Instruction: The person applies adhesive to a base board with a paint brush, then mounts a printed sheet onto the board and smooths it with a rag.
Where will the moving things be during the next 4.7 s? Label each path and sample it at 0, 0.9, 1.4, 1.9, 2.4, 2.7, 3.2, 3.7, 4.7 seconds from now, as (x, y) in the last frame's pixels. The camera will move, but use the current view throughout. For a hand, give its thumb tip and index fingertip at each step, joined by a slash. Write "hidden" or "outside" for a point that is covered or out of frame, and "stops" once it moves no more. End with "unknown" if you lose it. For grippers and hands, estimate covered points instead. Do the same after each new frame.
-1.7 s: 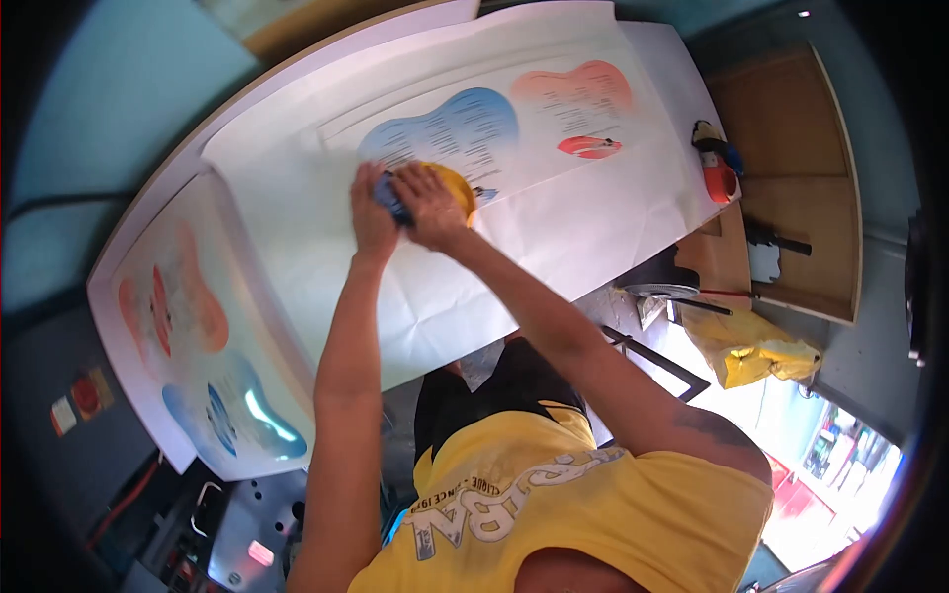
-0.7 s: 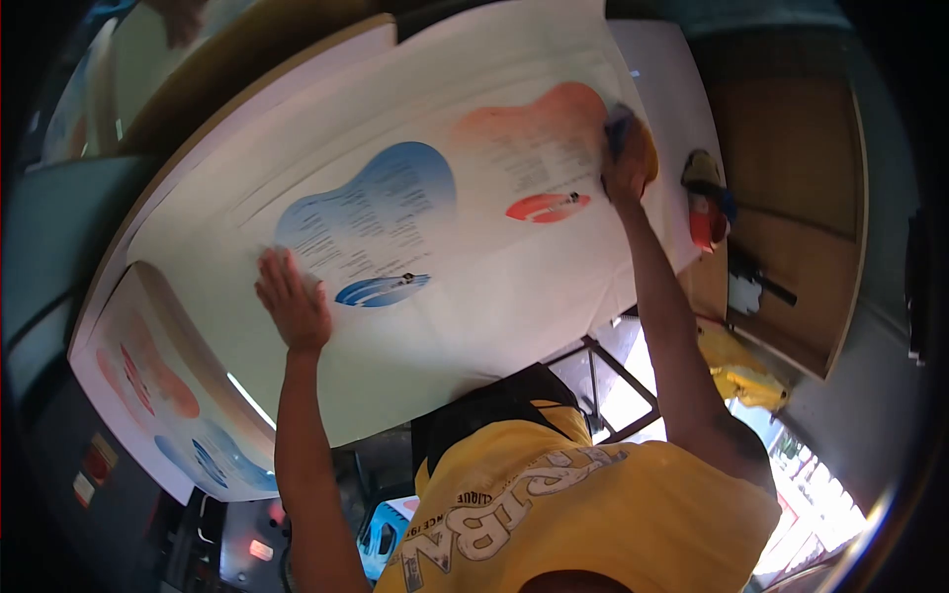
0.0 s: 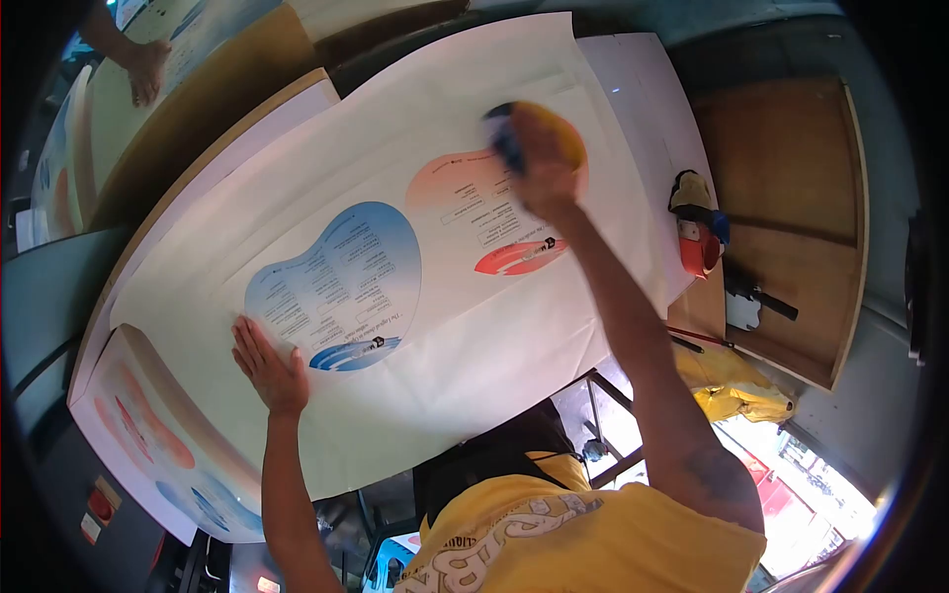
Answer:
yellow, navy and lilac rag: (534, 142) (388, 209) (336, 240) (239, 315) (288, 318) (335, 285) (332, 300) (328, 308) (275, 267)
left hand: (298, 346)/(249, 321) (360, 356)/(328, 324) (390, 356)/(376, 324) (390, 355)/(372, 322) (389, 360)/(375, 335) (389, 358)/(374, 328) (390, 356)/(375, 329) (391, 357)/(378, 333) (389, 358)/(372, 324)
right hand: (506, 159)/(516, 114) (353, 236)/(360, 177) (307, 263)/(305, 216) (214, 339)/(212, 307) (290, 272)/(267, 269) (336, 245)/(335, 207) (323, 281)/(318, 271) (310, 293)/(289, 279) (259, 287)/(244, 284)

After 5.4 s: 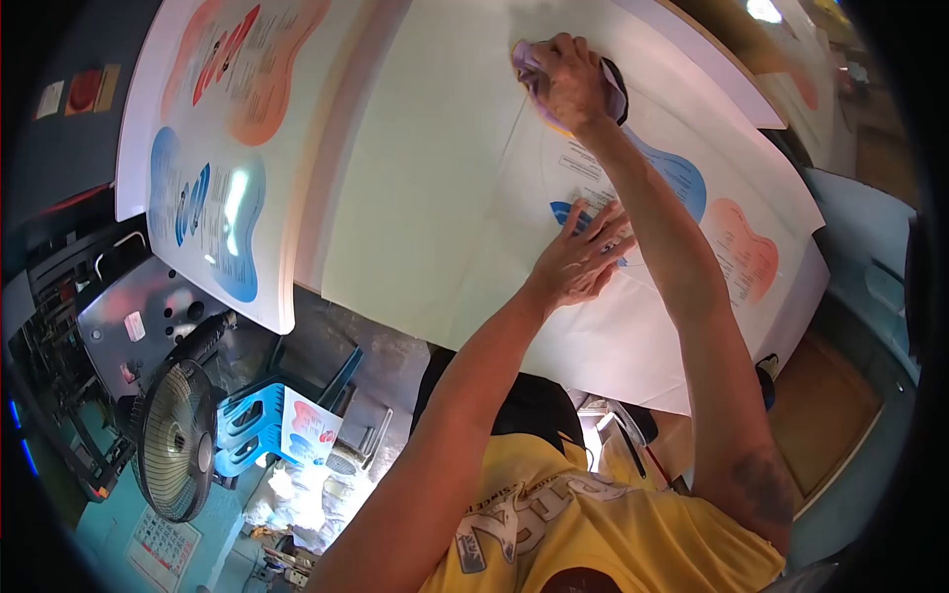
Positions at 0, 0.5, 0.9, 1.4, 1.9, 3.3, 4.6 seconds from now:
yellow, navy and lilac rag: (568, 86) (526, 144) (532, 192) (614, 213) (763, 318) (585, 165) (783, 273)
left hand: (610, 269)/(632, 238) (608, 271)/(629, 235) (547, 277)/(572, 260) (566, 153)/(554, 116) (575, 156)/(570, 116) (566, 158)/(566, 121) (565, 150)/(559, 112)
right hand: (526, 86)/(523, 68) (488, 160)/(467, 144) (525, 170)/(535, 149) (597, 191)/(616, 174) (770, 295)/(778, 300) (563, 142)/(572, 127) (791, 250)/(796, 263)

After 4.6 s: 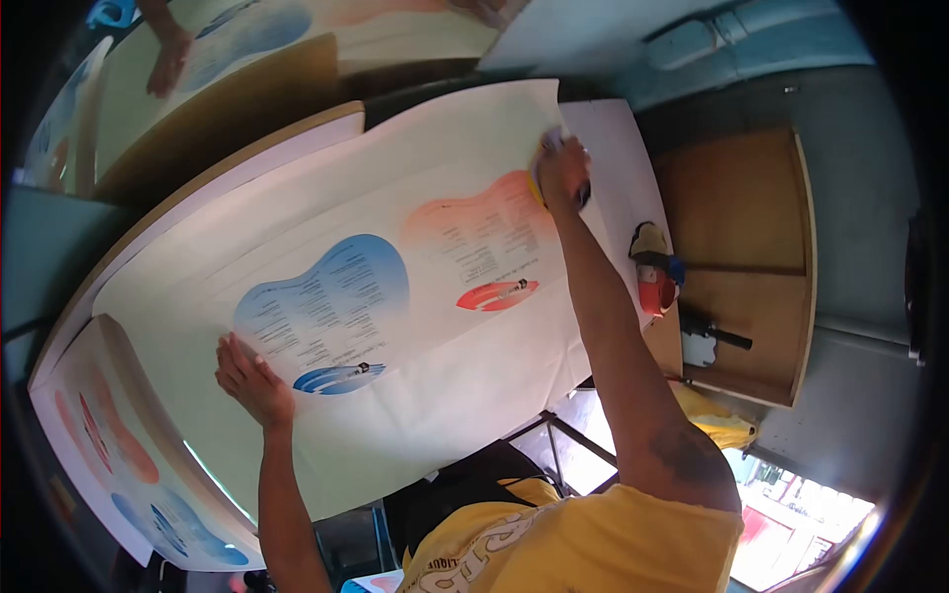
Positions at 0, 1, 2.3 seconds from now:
yellow, navy and lilac rag: (560, 170) (386, 226) (486, 356)
left hand: (256, 355)/(231, 334) (263, 353)/(230, 331) (254, 381)/(218, 381)
right hand: (546, 145)/(565, 145) (354, 215)/(357, 202) (473, 335)/(469, 327)

